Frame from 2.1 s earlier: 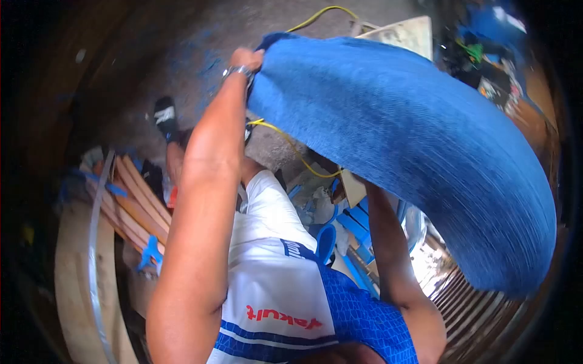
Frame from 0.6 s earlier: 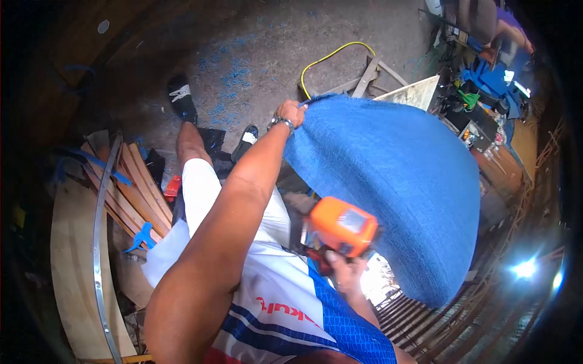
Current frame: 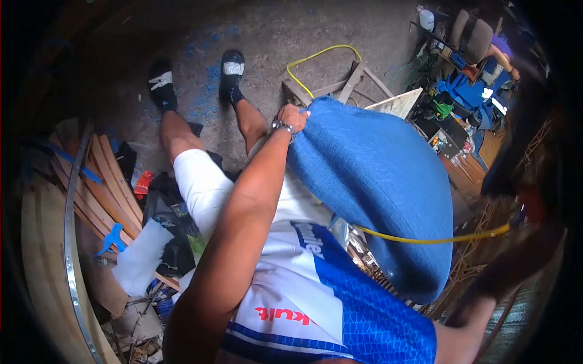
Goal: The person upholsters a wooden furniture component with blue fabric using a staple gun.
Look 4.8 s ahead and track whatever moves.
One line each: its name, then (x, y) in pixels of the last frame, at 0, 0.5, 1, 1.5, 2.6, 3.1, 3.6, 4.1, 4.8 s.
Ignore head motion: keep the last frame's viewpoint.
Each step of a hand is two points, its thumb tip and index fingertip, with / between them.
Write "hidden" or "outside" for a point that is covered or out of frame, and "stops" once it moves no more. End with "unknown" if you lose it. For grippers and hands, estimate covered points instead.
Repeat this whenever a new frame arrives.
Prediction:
orange pneumatic staple gun: (527, 173) (442, 53) (389, 35) (338, 53) (304, 98) (304, 95) (303, 98) (347, 58) (394, 319)
wooden panel covered in blue fabric: (383, 182) (377, 178) (377, 174) (377, 175) (367, 184) (368, 182) (370, 180) (348, 174) (348, 174)
left hand: (311, 113)/(299, 117) (304, 108)/(293, 116) (306, 115)/(293, 118) (306, 117)/(294, 125) (294, 136)/(291, 137) (298, 131)/(292, 139) (297, 128)/(292, 137) (221, 131)/(221, 133) (459, 161)/(455, 109)
right hand: (499, 131)/(506, 113) (433, 32)/(438, 22) (398, 25)/(402, 14) (340, 55)/(345, 40) (312, 105)/(311, 93) (313, 100)/(313, 90) (314, 101)/(315, 93) (257, 50)/(257, 41) (261, 230)/(252, 220)

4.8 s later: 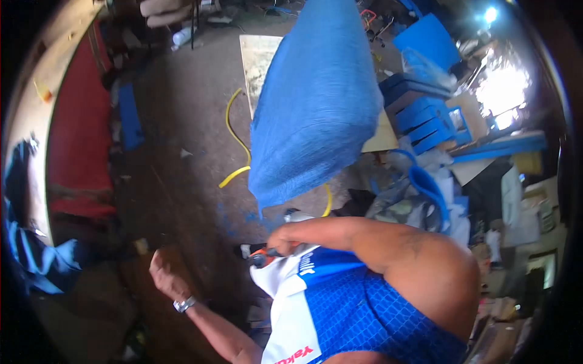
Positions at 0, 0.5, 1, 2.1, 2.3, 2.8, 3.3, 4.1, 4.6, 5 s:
orange pneumatic staple gun: (262, 257) (334, 228) (349, 222) (319, 133) (319, 131) (321, 136) stops
wooden panel covered in blue fabric: (314, 105) (314, 105) (314, 105) (271, 65) (269, 66) (277, 83) (301, 78) (288, 90) stops
left hand: (163, 267)/(160, 254) (319, 157)/(302, 130) (443, 77)/(426, 39) (397, 100)/(375, 78) (396, 99)/(373, 79) (376, 79)/(369, 88) (335, 161)/(365, 105) (301, 109)/(308, 81) (331, 142)/(312, 86) (350, 160)/(315, 95)
right hand: (291, 251)/(286, 252) (348, 239)/(345, 234) (359, 233)/(359, 228) (319, 142)/(322, 130) (314, 136)/(319, 128) (329, 182)/(327, 178) (368, 172)/(396, 149) (362, 158)/(356, 157) (369, 147)/(362, 145) (373, 142)/(363, 143)

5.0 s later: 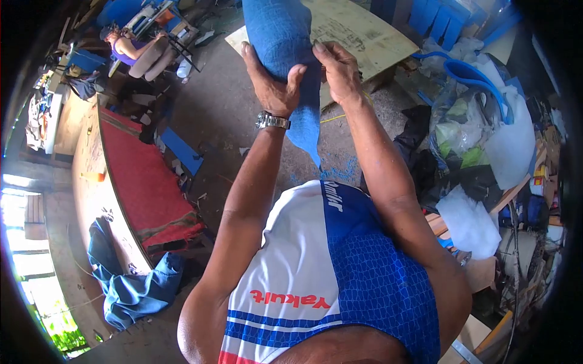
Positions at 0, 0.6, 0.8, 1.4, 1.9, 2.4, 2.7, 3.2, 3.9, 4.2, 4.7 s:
wooden panel covered in blue fabric: (284, 50) (292, 61) (292, 68) (291, 84) (295, 55) (303, 69) (256, 54) (320, 65) (322, 88) (325, 86) (334, 89)
left hand: (303, 68)/(247, 47) (303, 52)/(297, 22) (305, 47)/(295, 22) (313, 52)/(302, 22) (344, 159)/(351, 147) (318, 146)/(326, 137) (319, 162)/(331, 152) (343, 132)/(338, 130) (319, 135)/(317, 134) (318, 133)/(316, 133) (327, 139)/(320, 137)
right hand: (315, 44)/(313, 50) (319, 41)/(312, 46) (311, 44)/(305, 46) (310, 146)/(321, 135) (308, 170)/(323, 163) (325, 140)/(326, 142) (330, 139)/(328, 140) (336, 153)/(333, 153) (340, 136)/(332, 139) (341, 132)/(333, 136) (341, 130)/(337, 132)

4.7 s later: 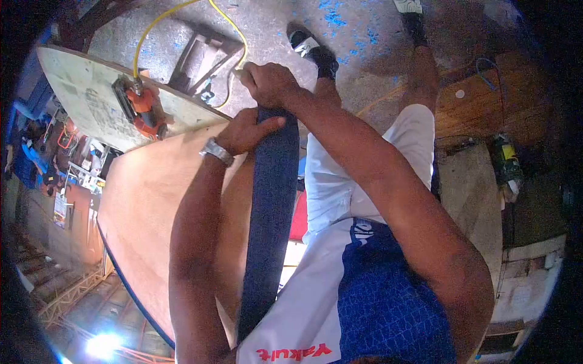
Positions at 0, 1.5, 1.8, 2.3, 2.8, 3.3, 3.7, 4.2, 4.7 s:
orange pneumatic staple gun: (140, 107) (140, 107) (140, 107) (147, 99) (293, 47) (273, 105) (299, 104) (522, 41) (185, 96)
wooden panel covered in blue fabric: (173, 223) (171, 226) (174, 241) (166, 237) (179, 241) (181, 239) (189, 245) (184, 270) (184, 270)
left hand: (274, 115)/(271, 118) (266, 104)/(261, 113) (274, 104)/(271, 104) (273, 103)/(269, 106) (267, 107)/(263, 111) (263, 106)/(261, 105) (268, 106)/(261, 99) (429, 209)/(420, 187) (351, 210)/(352, 200)
right hand: (239, 77)/(248, 73) (253, 84)/(261, 79) (154, 111)/(149, 102) (162, 107)/(158, 93) (291, 70)/(312, 57) (263, 91)/(294, 114) (295, 118)/(324, 109) (511, 49)/(510, 33) (236, 144)/(181, 117)

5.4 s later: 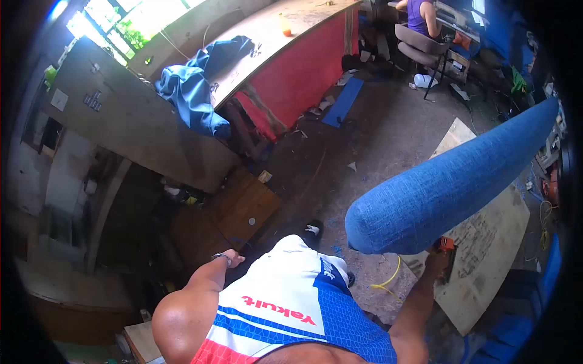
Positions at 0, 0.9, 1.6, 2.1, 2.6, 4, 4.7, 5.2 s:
yellow and black tape measure: hidden hidden (330, 4) (330, 4) (330, 4) (365, 52) (364, 104) (360, 148)
left hand: (246, 259)/(240, 260) (314, 127)/(316, 130) (273, 109)/(271, 114) (330, 29)/(328, 25) (334, 15)/(328, 13) (354, 34)/(363, 39) (356, 80)/(360, 93) (347, 122)/(356, 140)
right hand: (437, 254)/(445, 249) (345, 210)/(347, 214) (359, 69)/(362, 73) (366, 93)/(366, 96) (388, 56)/(389, 59) (356, 38)/(359, 43) (353, 86)/(354, 94) (345, 133)/(349, 140)

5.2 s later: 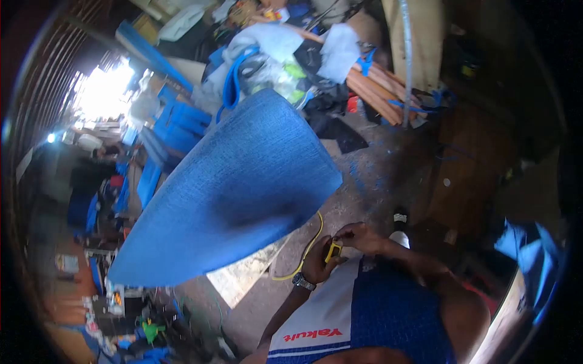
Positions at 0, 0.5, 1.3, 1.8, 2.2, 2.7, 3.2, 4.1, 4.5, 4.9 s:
wooden panel covered in blue fabric: (232, 191) (232, 191) (232, 191) (232, 191) (232, 191) (232, 191) (232, 191) (247, 225) (255, 211) (255, 203)
yellow and black tape measure: (333, 251) (345, 241) hidden (73, 224) (101, 277) (138, 261) (231, 315) (170, 163) (189, 159) (198, 152)
left hand: (339, 258)/(327, 237) (363, 214)/(340, 204) (297, 24)/(285, 34) (258, 42)/(251, 45) (257, 44)/(251, 47) (267, 50)/(262, 52) (288, 85)/(273, 85) (208, 110)/(195, 105) (219, 106)/(207, 96) (222, 102)/(212, 91)
right hand: (340, 242)/(337, 237) (354, 202)/(349, 200) (347, 166)/(345, 171) (334, 177)/(332, 182) (335, 177)/(333, 182) (335, 178)/(334, 185) (347, 157)/(344, 160) (326, 168)/(323, 169) (308, 147)/(302, 133) (280, 98)/(276, 94)

